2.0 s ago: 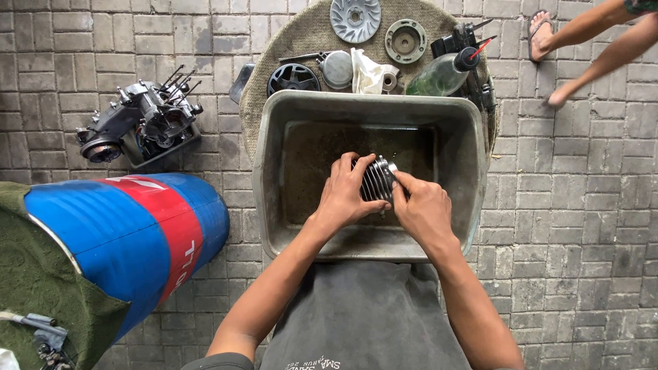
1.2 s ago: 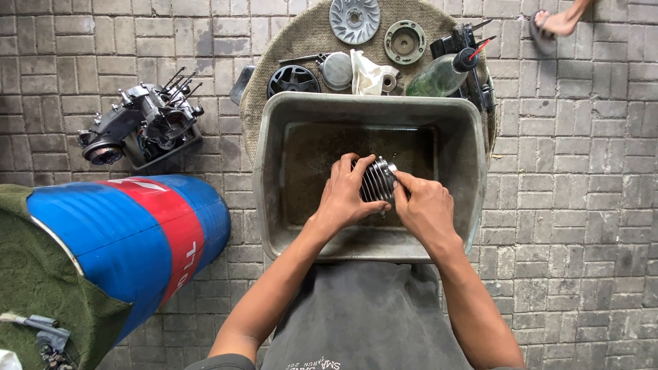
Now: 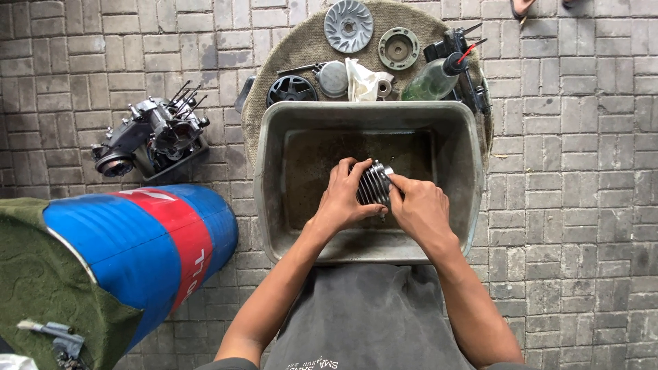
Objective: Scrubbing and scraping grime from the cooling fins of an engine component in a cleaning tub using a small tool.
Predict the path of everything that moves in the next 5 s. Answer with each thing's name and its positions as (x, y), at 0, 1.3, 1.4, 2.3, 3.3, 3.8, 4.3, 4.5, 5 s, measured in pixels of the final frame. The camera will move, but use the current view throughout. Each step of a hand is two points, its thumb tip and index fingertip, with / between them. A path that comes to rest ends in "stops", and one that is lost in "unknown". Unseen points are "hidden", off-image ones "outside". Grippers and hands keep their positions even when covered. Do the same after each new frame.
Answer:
flat dark scraper blade: (393, 185) (399, 188) (404, 185) (404, 188) (409, 187) (409, 190) (403, 191) (403, 195) (404, 203)
left hand: (381, 209)/(370, 163) (364, 178)/(338, 166) (365, 176)/(339, 163) (370, 197)/(356, 169) (388, 192)/(353, 154) (388, 187)/(355, 153) stops
right hand: (394, 188)/(389, 181) (398, 197)/(391, 188) (405, 191)/(397, 192) (396, 194)/(396, 195) (409, 193)/(399, 194) (413, 198)/(404, 181) (408, 198)/(398, 183) (411, 203)/(399, 189) (412, 212)/(401, 200)

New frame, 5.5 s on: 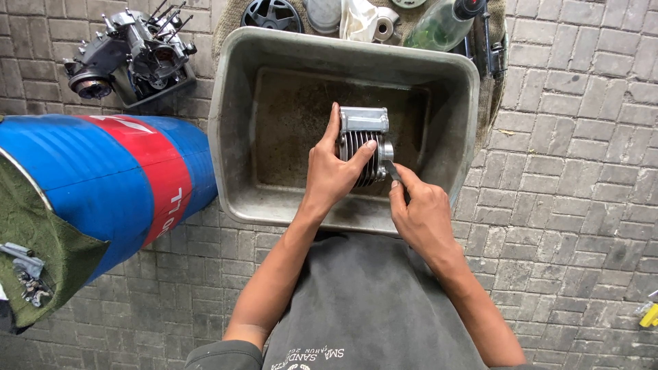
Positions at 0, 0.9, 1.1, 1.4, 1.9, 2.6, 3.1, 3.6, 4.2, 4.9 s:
flat dark scraper blade: (396, 176) (398, 167) (398, 171) (395, 166) (394, 165) (393, 158) stops
right hand: (400, 185)/(390, 166) (402, 177)/(391, 160) (402, 181)/(395, 166) (400, 177)/(396, 159) (402, 180)/(398, 160) (399, 170)/(397, 152) (399, 173)/(393, 157) (395, 170)/(392, 151) (399, 166)/(393, 148) (401, 167)/(393, 151)

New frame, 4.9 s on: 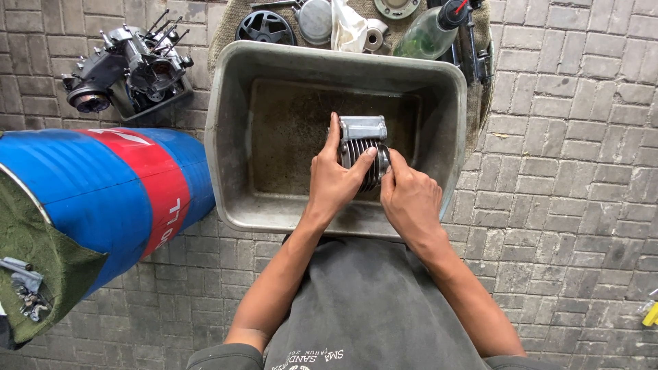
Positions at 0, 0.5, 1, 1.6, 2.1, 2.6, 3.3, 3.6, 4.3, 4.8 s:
finned metal engine cylinder: (362, 152) (362, 153) (361, 152) (359, 153) (359, 153) (353, 153) (349, 155) (346, 160) (334, 168) (336, 171)
flat dark scraper blade: (387, 160) (391, 165) (392, 163) (390, 163) (393, 174) (385, 181) (382, 188) (379, 192) (379, 188) (377, 174)
left hand: (377, 153)/(338, 115) (377, 155)/(338, 115) (376, 154)/(338, 115) (372, 151)/(337, 110) (369, 152)/(338, 109) (360, 154)/(334, 112) (357, 157)/(334, 112) (352, 160)/(332, 114) (336, 168)/(323, 130) (337, 173)/(326, 131)
right hand: (394, 169)/(387, 154) (396, 177)/(385, 162) (397, 173)/(388, 157) (396, 174)/(384, 162) (397, 182)/(384, 174) (395, 191)/(385, 185) (391, 197)/(384, 196) (389, 201)/(383, 200) (383, 199)/(380, 195) (381, 184)/(373, 183)

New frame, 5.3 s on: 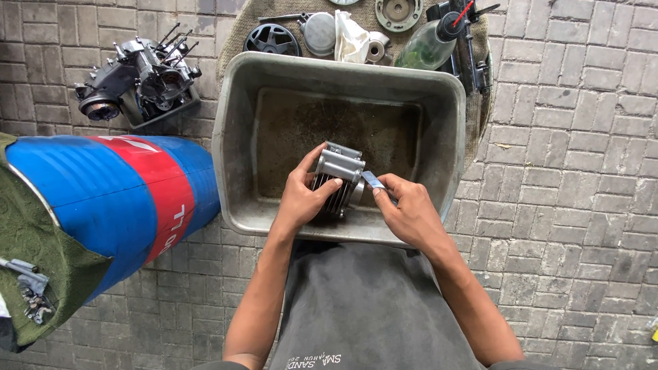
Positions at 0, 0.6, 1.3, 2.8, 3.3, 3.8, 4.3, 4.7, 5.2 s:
finned metal engine cylinder: (337, 179) (337, 180) (339, 179) (337, 178) (336, 178) (336, 178) (335, 175) (335, 172) (338, 162)
left hand: (339, 181)/(328, 140) (339, 181)/(328, 142) (340, 182)/(328, 142) (340, 182)/(328, 141) (339, 181)/(328, 140) (339, 179)/(328, 140) (336, 175)/(324, 139) (339, 167)/(325, 135) (359, 172)/(325, 125)
right hand: (380, 192)/(370, 192) (377, 195)/(369, 197) (379, 191)/(371, 194) (377, 192)/(367, 195) (376, 195)/(368, 197) (376, 194)/(368, 198) (378, 194)/(369, 197) (374, 190)/(366, 195) (371, 181)/(365, 191)

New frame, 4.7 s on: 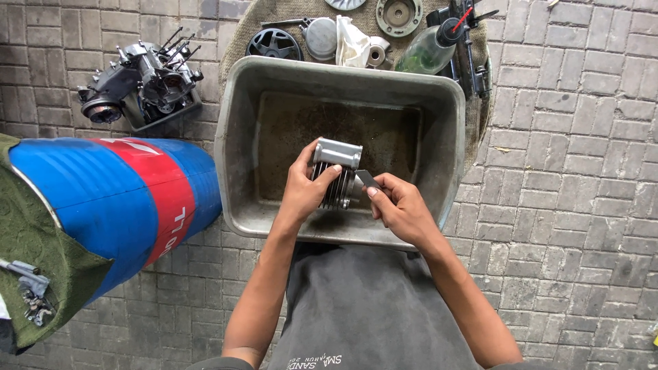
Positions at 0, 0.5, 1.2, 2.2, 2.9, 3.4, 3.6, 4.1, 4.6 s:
finned metal engine cylinder: (335, 173) (338, 163) (339, 160) (339, 161) (340, 177) (347, 179) (348, 180) (347, 179) (336, 177)
flat dark scraper blade: (368, 181) (368, 174) (367, 171) (381, 169) (374, 174) (379, 181) (380, 182) (373, 191) (367, 200)
left hand: (339, 168)/(326, 137) (359, 173)/(326, 127) (356, 157)/(329, 127) (349, 154)/(327, 130) (348, 170)/(327, 140) (357, 176)/(334, 146) (358, 176)/(336, 145) (357, 173)/(334, 144) (346, 171)/(327, 144)
right hand: (374, 191)/(366, 196) (371, 182)/(365, 191) (374, 175)/(365, 191) (388, 173)/(377, 183) (379, 183)/(370, 172) (385, 192)/(377, 174) (384, 193)/(376, 175) (376, 202)/(368, 186) (369, 206)/(363, 196)

